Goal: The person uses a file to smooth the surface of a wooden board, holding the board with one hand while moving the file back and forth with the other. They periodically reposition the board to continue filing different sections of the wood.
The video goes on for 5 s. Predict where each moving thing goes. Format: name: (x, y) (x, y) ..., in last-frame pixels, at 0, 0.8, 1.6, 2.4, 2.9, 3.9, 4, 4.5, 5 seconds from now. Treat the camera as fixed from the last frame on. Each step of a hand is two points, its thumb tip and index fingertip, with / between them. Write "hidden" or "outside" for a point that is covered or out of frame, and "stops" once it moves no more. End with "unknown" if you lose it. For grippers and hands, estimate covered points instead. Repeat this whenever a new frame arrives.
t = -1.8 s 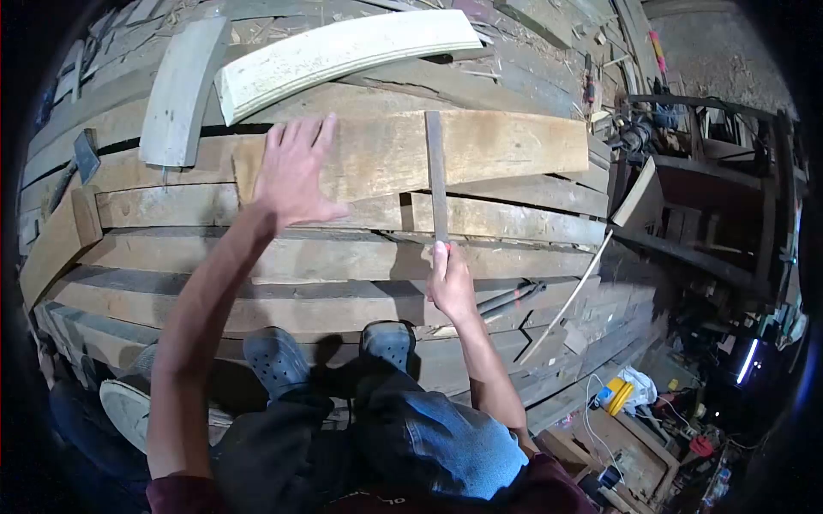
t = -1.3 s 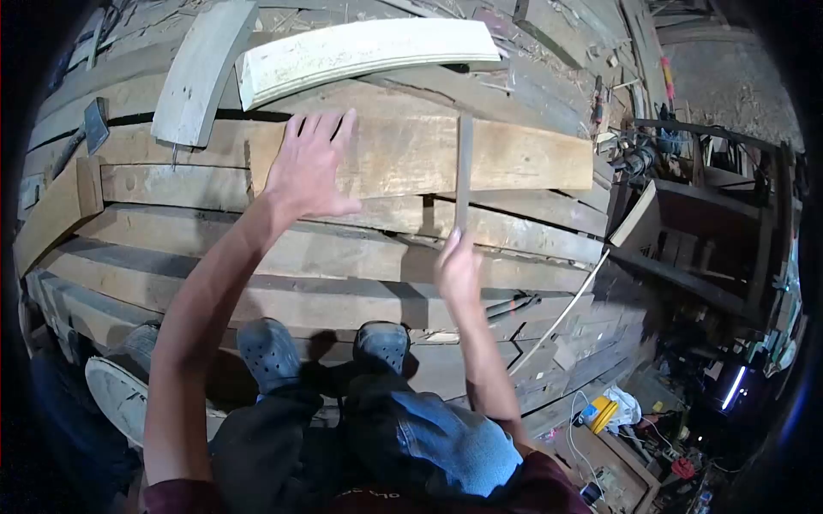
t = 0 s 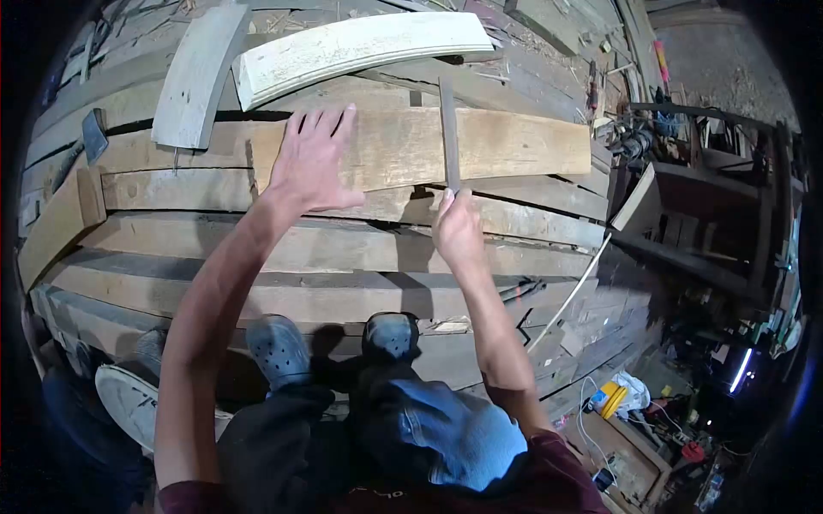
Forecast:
flat metal file with red and black handle: (451, 152) (436, 181) (429, 188) (420, 187) (418, 174) (408, 156) (408, 178) (401, 164) (396, 192)
right hand: (444, 194)/(451, 200) (432, 223)/(440, 227) (422, 224)/(433, 225) (415, 231)/(426, 239) (416, 217)/(427, 226) (402, 204)/(417, 211) (400, 226)/(414, 231) (394, 212)/(407, 222) (392, 239)/(403, 247)

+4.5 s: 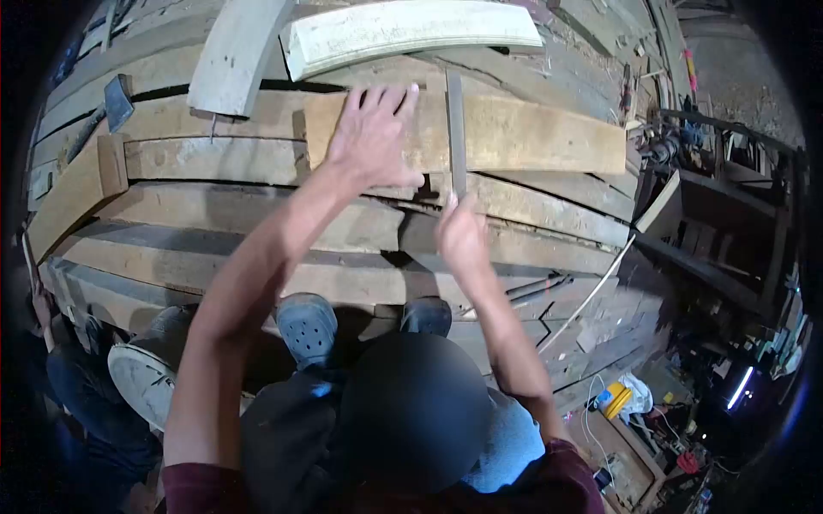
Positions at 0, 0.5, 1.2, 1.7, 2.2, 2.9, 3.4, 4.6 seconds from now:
flat metal file with red and black handle: (458, 149) (449, 176) (446, 176) (437, 151) (428, 141) (436, 146) (438, 170) (443, 169)
left hand: (414, 176)/(410, 87) (408, 174)/(408, 87) (365, 175)/(367, 80) (373, 178)/(368, 87) (370, 177)/(367, 86) (371, 180)/(370, 90) (369, 174)/(365, 86) (369, 185)/(368, 89)
right hand: (449, 196)/(458, 207) (442, 223)/(451, 231) (438, 225)/(452, 231) (429, 199)/(440, 208) (421, 193)/(436, 201) (427, 201)/(442, 207) (431, 219)/(445, 225) (448, 226)/(458, 226)

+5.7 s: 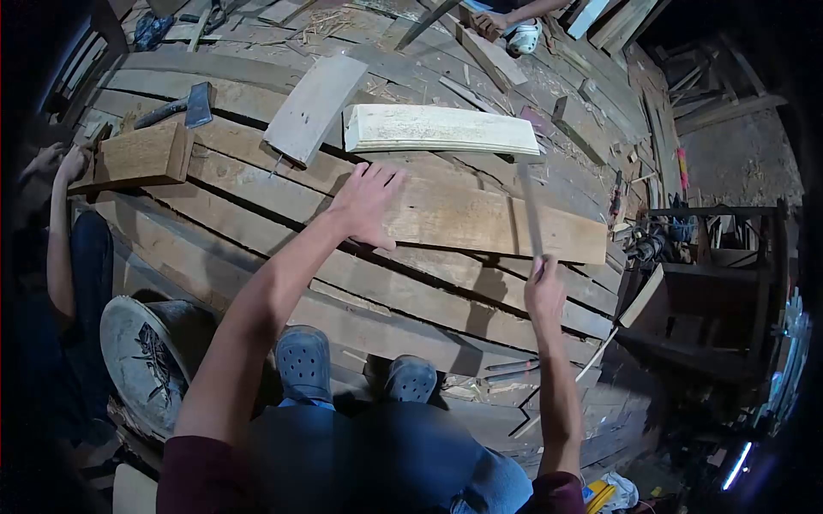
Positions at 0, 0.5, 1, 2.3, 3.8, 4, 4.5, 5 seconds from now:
flat metal file with red and black handle: (534, 225) (481, 261) (486, 249) (481, 252) (471, 275) (474, 266) (575, 237) (469, 265)
right hand: (537, 259)/(542, 261) (509, 296)/(514, 280) (514, 276)/(521, 260) (500, 291)/(508, 281) (502, 307)/(506, 296) (506, 296)/(509, 287) (574, 268)/(578, 269) (503, 297)/(507, 291)

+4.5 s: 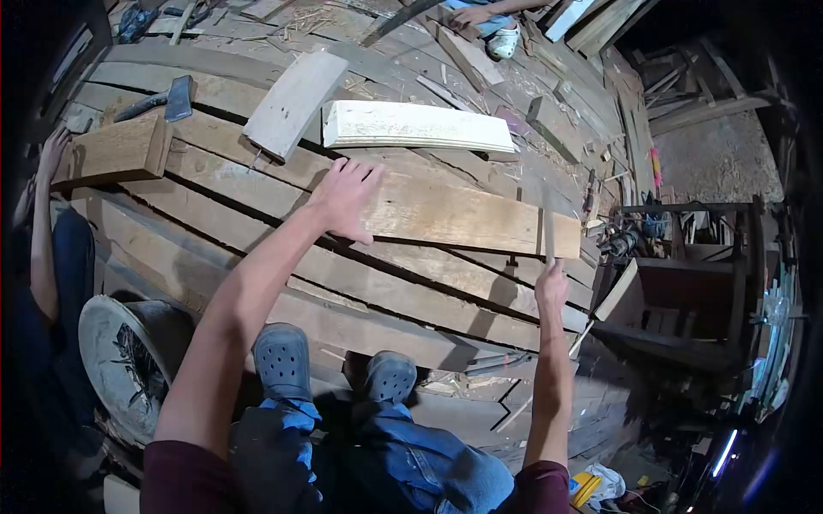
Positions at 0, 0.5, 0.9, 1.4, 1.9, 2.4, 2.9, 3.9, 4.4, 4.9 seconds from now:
flat metal file with red and black handle: (549, 231) (445, 260) (535, 222) (453, 253) (455, 281) (469, 247) (473, 256) (446, 247) (439, 287) (447, 251)
right hand: (549, 261)/(553, 263) (480, 290)/(483, 284) (539, 252)/(540, 254) (470, 291)/(471, 296) (466, 324)/(465, 322) (475, 286)/(471, 286) (478, 295)/(476, 288) (456, 287)/(458, 272) (448, 331)/(455, 310) (454, 295)/(461, 272)

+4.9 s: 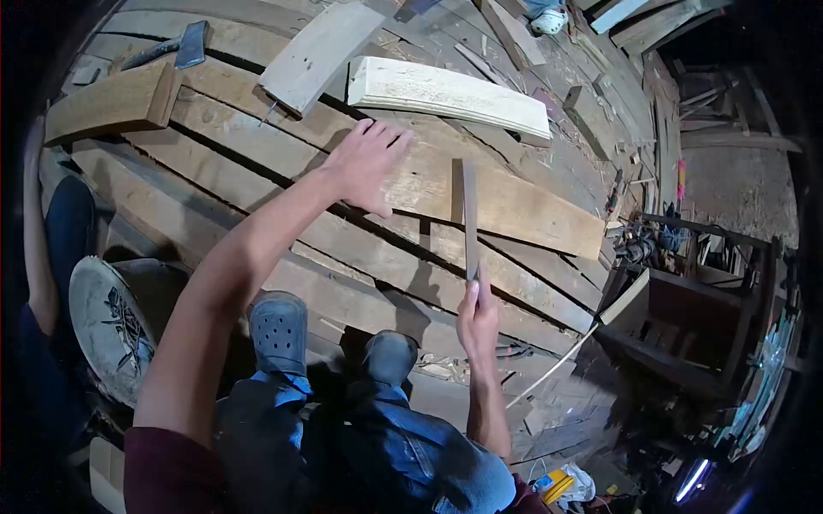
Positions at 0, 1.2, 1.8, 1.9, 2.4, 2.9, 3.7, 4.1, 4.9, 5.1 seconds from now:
flat metal file with red and black handle: (471, 235) (415, 265) (421, 284) (420, 289) (423, 277) (439, 221) (447, 237) (449, 261) (420, 279) (428, 257)
left hand: (382, 210)/(406, 133) (326, 214)/(319, 159) (339, 222)/(335, 168) (338, 221)/(334, 168) (341, 218)/(338, 165) (346, 224)/(342, 171) (344, 221)/(341, 173) (367, 229)/(366, 191) (350, 244)/(365, 187) (345, 253)/(366, 188)
right hand: (472, 284)/(482, 261) (416, 330)/(429, 298) (417, 346)/(429, 318) (416, 351)/(427, 324) (421, 341)/(431, 313) (436, 282)/(449, 250) (439, 298)/(454, 276) (439, 322)/(437, 313) (422, 337)/(429, 325) (426, 314)/(431, 304)

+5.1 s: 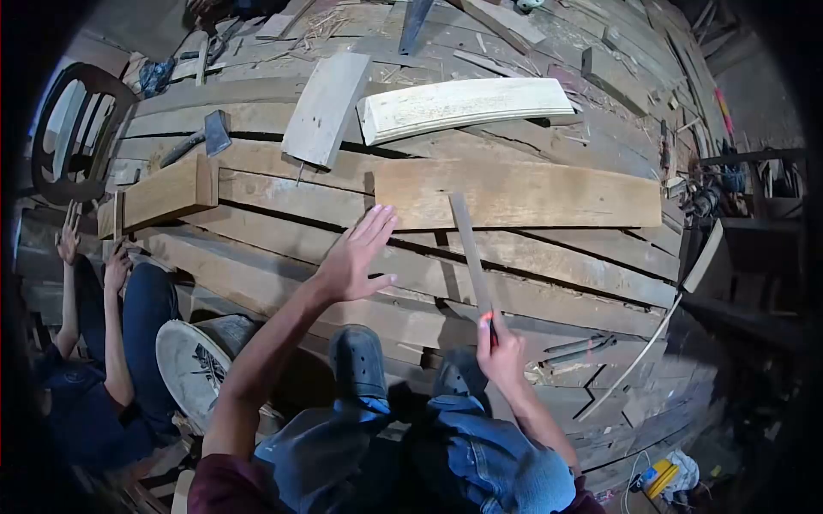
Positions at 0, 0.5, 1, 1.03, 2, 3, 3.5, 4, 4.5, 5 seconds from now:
flat metal file with red and black handle: (475, 266) (489, 268) (462, 226) (462, 224) (574, 209) (484, 236) (539, 244) (469, 233) (596, 258) (555, 219)
left hand: (392, 279)/(395, 217) (388, 281)/(393, 216) (394, 282)/(393, 216) (395, 284)/(393, 217) (399, 293)/(391, 218) (402, 302)/(391, 221) stops
right hand: (482, 322)/(487, 311) (498, 324)/(506, 303) (474, 280)/(484, 263) (474, 279)/(484, 262) (562, 260)/(558, 269) (476, 305)/(484, 290) (527, 308)/(534, 297) (488, 302)/(498, 281) (576, 312)/(573, 308) (556, 279)/(555, 268)

